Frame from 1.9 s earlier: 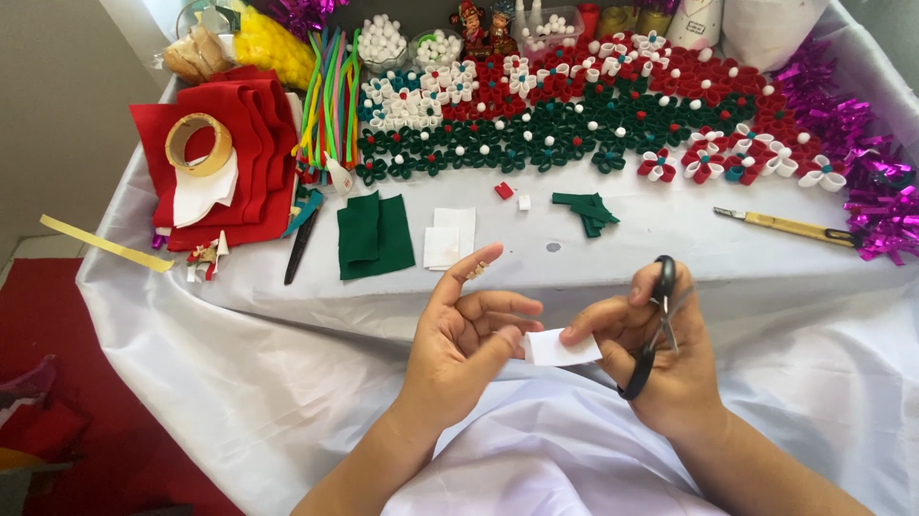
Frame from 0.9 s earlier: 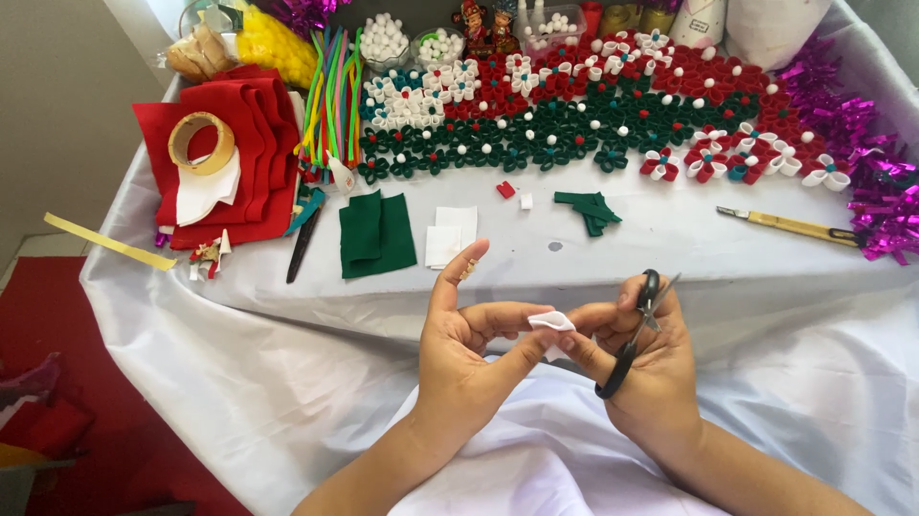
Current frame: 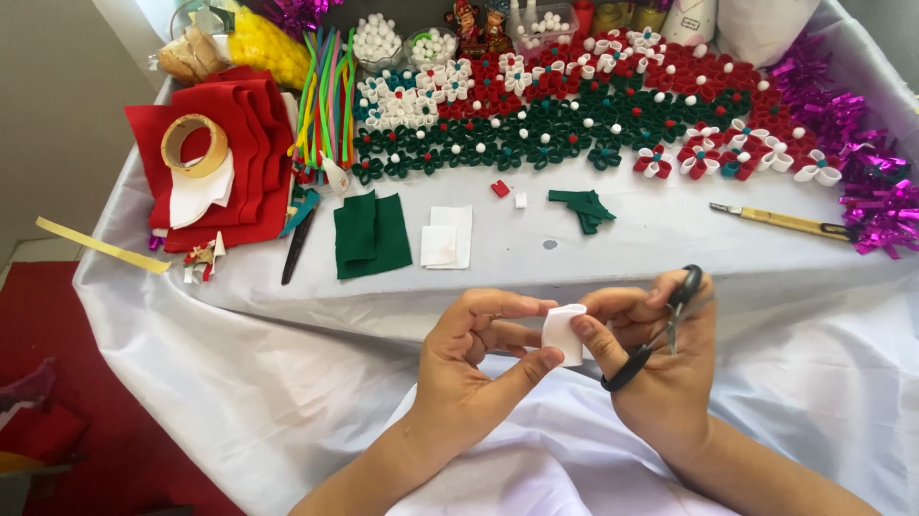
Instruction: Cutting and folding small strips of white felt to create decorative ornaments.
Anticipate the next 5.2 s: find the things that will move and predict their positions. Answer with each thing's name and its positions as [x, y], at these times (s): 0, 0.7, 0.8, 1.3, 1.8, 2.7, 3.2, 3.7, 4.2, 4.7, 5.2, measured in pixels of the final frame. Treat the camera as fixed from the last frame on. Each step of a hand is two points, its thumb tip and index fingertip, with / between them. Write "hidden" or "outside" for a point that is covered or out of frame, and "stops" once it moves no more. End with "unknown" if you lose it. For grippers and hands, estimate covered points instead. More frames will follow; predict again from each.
black-handled scissors: [663, 327] [663, 334] [660, 334] [655, 333] [657, 328] [647, 316] [639, 328] [639, 335] [638, 329] [684, 404] [670, 334]
small white felt piece: [563, 334] [567, 338] [565, 340] [560, 333] [561, 337] [554, 326] [545, 347] [544, 348] [549, 356] [547, 348] [557, 357]
left hand: [559, 358]/[530, 313] [546, 358]/[562, 323] [559, 360]/[561, 325] [554, 361]/[551, 320] [553, 360]/[552, 323] [542, 350]/[540, 314] [548, 371]/[509, 296] [542, 361]/[511, 298] [536, 367]/[513, 295] [533, 357]/[501, 292] [534, 337]/[495, 279]
right hand: [583, 322]/[653, 307] [580, 332]/[649, 309] [575, 335]/[649, 310] [569, 346]/[641, 310] [574, 347]/[639, 305] [573, 343]/[627, 302] [567, 372]/[615, 315] [564, 372]/[617, 322] [568, 372]/[612, 320] [580, 367]/[673, 363] [582, 338]/[658, 313]

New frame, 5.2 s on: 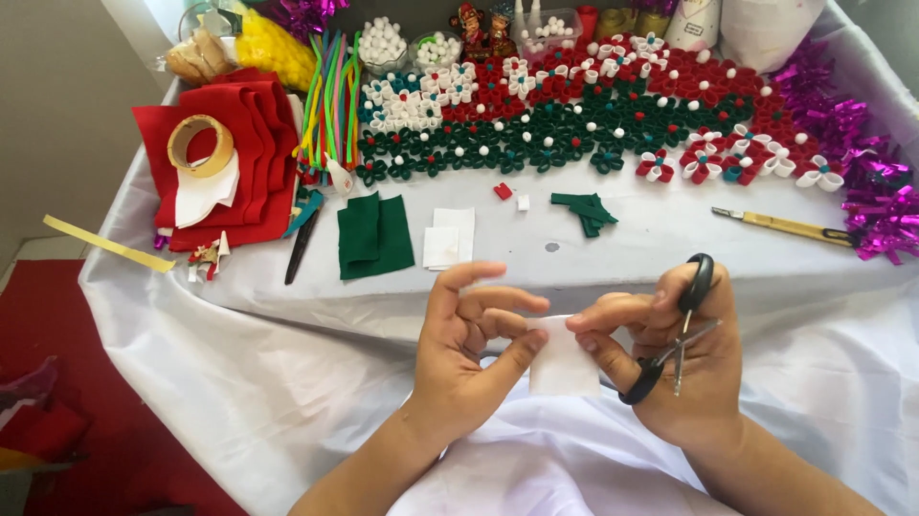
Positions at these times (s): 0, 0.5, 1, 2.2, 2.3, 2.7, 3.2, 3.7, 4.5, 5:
black-handled scissors: [676, 335] [690, 344] [685, 345] [682, 351] [693, 352] [684, 383] [662, 402] [680, 408] [663, 407] [658, 349]
left hand: [540, 337]/[502, 279] [544, 355]/[531, 290] [559, 335]/[536, 270] [542, 349]/[535, 316] [544, 360]/[550, 363] [557, 384]/[480, 260] [569, 388]/[496, 271] [557, 377]/[525, 322] [560, 369]/[557, 358] [560, 383]/[501, 307]
right hand: [588, 339]/[664, 314] [597, 334]/[668, 315] [583, 340]/[675, 316] [588, 362]/[661, 323] [596, 373]/[660, 326] [584, 378]/[669, 341] [583, 388]/[658, 355] [587, 403]/[665, 357] [581, 372]/[665, 410] [576, 379]/[629, 335]

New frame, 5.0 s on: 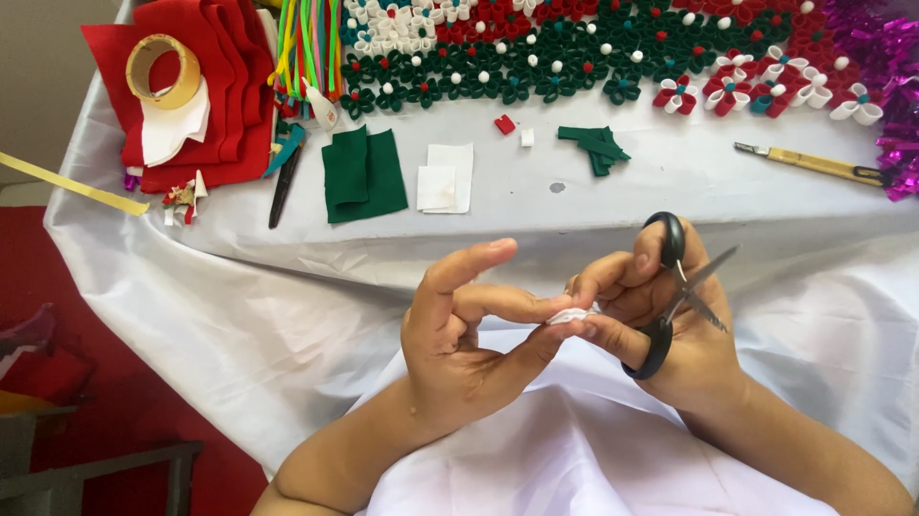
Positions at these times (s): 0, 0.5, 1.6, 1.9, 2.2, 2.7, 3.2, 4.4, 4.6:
black-handled scissors: [678, 294] [697, 290] [641, 384] [695, 359] [673, 296] [657, 286] [658, 285] [691, 274] [698, 272]
small white felt piece: [570, 315] [565, 296] [569, 285] [572, 297] [575, 302] [559, 294] [563, 291] [581, 289] [581, 296]
left hand: [569, 331]/[505, 247] [567, 322]/[493, 198] [568, 317]/[511, 196] [562, 299]/[498, 186] [572, 325]/[504, 195] [570, 294]/[515, 200] [565, 289]/[560, 256] [567, 293]/[491, 190] [567, 295]/[501, 197]
right hand: [584, 326]/[646, 279] [592, 319]/[658, 271] [597, 323]/[658, 359] [597, 339]/[691, 306] [576, 330]/[654, 275] [572, 311]/[635, 275] [573, 311]/[632, 271] [592, 299]/[659, 257] [603, 296]/[661, 255]

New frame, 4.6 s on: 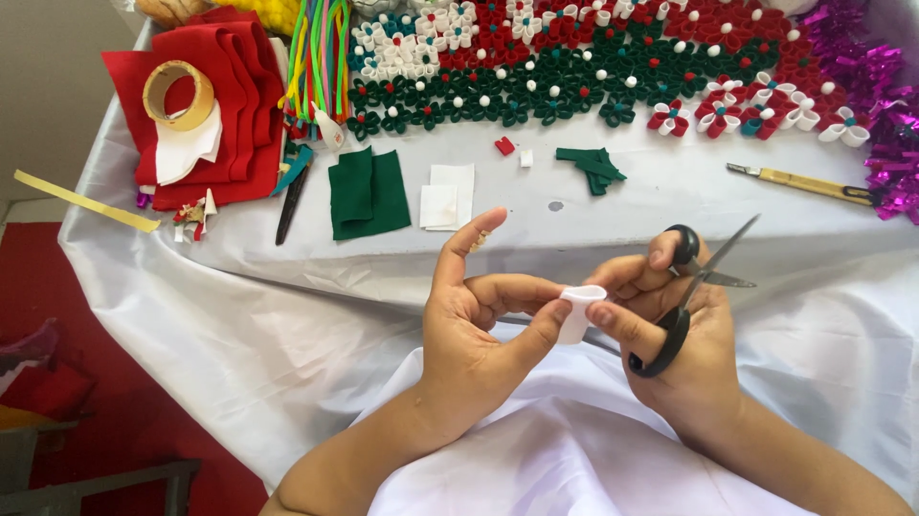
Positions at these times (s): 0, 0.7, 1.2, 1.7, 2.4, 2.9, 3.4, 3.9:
black-handled scissors: [691, 287] [700, 282] [669, 288] [672, 290] [693, 290] [618, 381] [605, 364] [595, 357]
small white felt piece: [579, 310] [583, 316] [572, 300] [575, 307] [580, 316] [521, 259] [558, 287] [547, 285]
left hand: [565, 309]/[502, 215] [573, 327]/[537, 227] [556, 312]/[522, 235] [577, 354]/[582, 304] [570, 331]/[593, 302] [512, 284]/[500, 232] [548, 311]/[546, 264] [536, 310]/[526, 263]
right hand: [601, 310]/[655, 271] [603, 302]/[671, 262] [589, 326]/[643, 271] [587, 330]/[647, 272] [598, 305]/[669, 271] [644, 440]/[547, 417] [620, 409]/[505, 349] [608, 401]/[580, 431]

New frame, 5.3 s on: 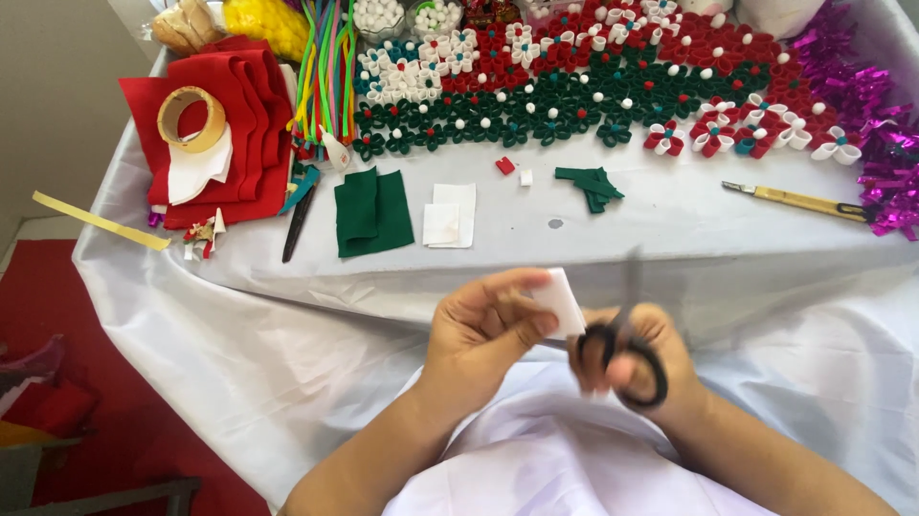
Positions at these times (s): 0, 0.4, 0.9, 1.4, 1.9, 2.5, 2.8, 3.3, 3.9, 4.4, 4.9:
black-handled scissors: [622, 344] [641, 275] [643, 210] [638, 130] [600, 124] [623, 89] [616, 83] [624, 75] [595, 99] [597, 105] [608, 95]
small white felt piece: [559, 302] [551, 280] [578, 223] [578, 158] [551, 150] [547, 110] [539, 106] [545, 110] [532, 112] [539, 109] [549, 91]
small white felt piece: hidden hidden [525, 225] [503, 206] [520, 223] stops
left hand: [549, 326]/[545, 274] [552, 303]/[519, 259] [526, 231]/[500, 188] [498, 195]/[511, 148] [536, 122]/[502, 69] [535, 100]/[515, 65] [516, 86]/[517, 68] [539, 103]/[512, 72] [538, 92]/[496, 62] [535, 94]/[519, 75] [557, 117]/[547, 90]
right hand: [620, 374]/[602, 389] [568, 293]/[624, 259] [580, 225]/[635, 196] [582, 159]/[627, 115] [560, 146]/[587, 113] [565, 118]/[603, 81] [567, 103]/[604, 70] [569, 105]/[602, 80] [548, 129]/[577, 100] [546, 133]/[575, 103] [560, 117]/[591, 93]

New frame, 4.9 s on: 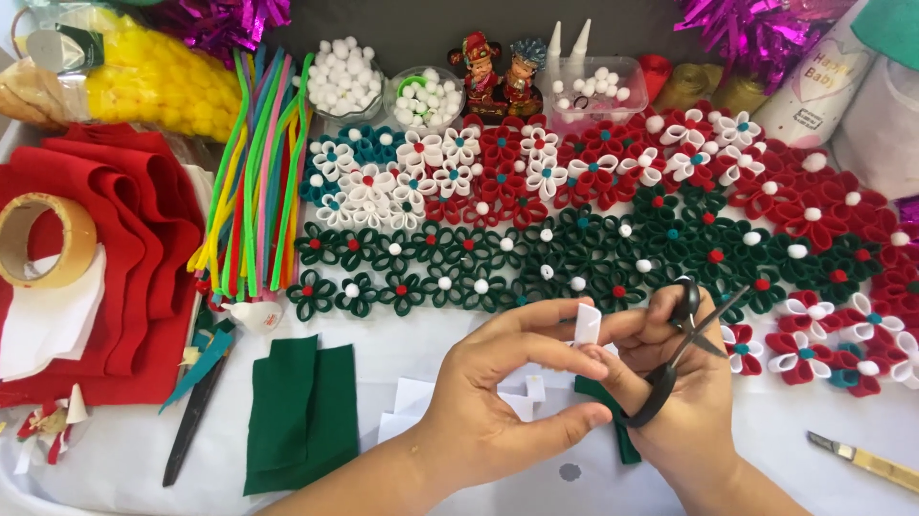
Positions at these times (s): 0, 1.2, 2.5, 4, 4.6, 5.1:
black-handled scissors: [681, 344] [659, 351] [611, 426] [605, 428] [604, 431] [719, 376]
small white felt piece: [587, 327] [568, 346] [575, 360] [579, 375] [584, 386] [593, 377]
left hand: [602, 412]/[591, 368] [568, 357]/[575, 321] [571, 387]/[574, 333] [574, 402]/[572, 350] [579, 405]/[576, 362] [582, 406]/[555, 291]
right hand: [597, 354]/[651, 323] [576, 370]/[631, 331] [618, 492]/[552, 481] [613, 478]/[571, 485] [618, 485]/[602, 486] [616, 412]/[657, 347]

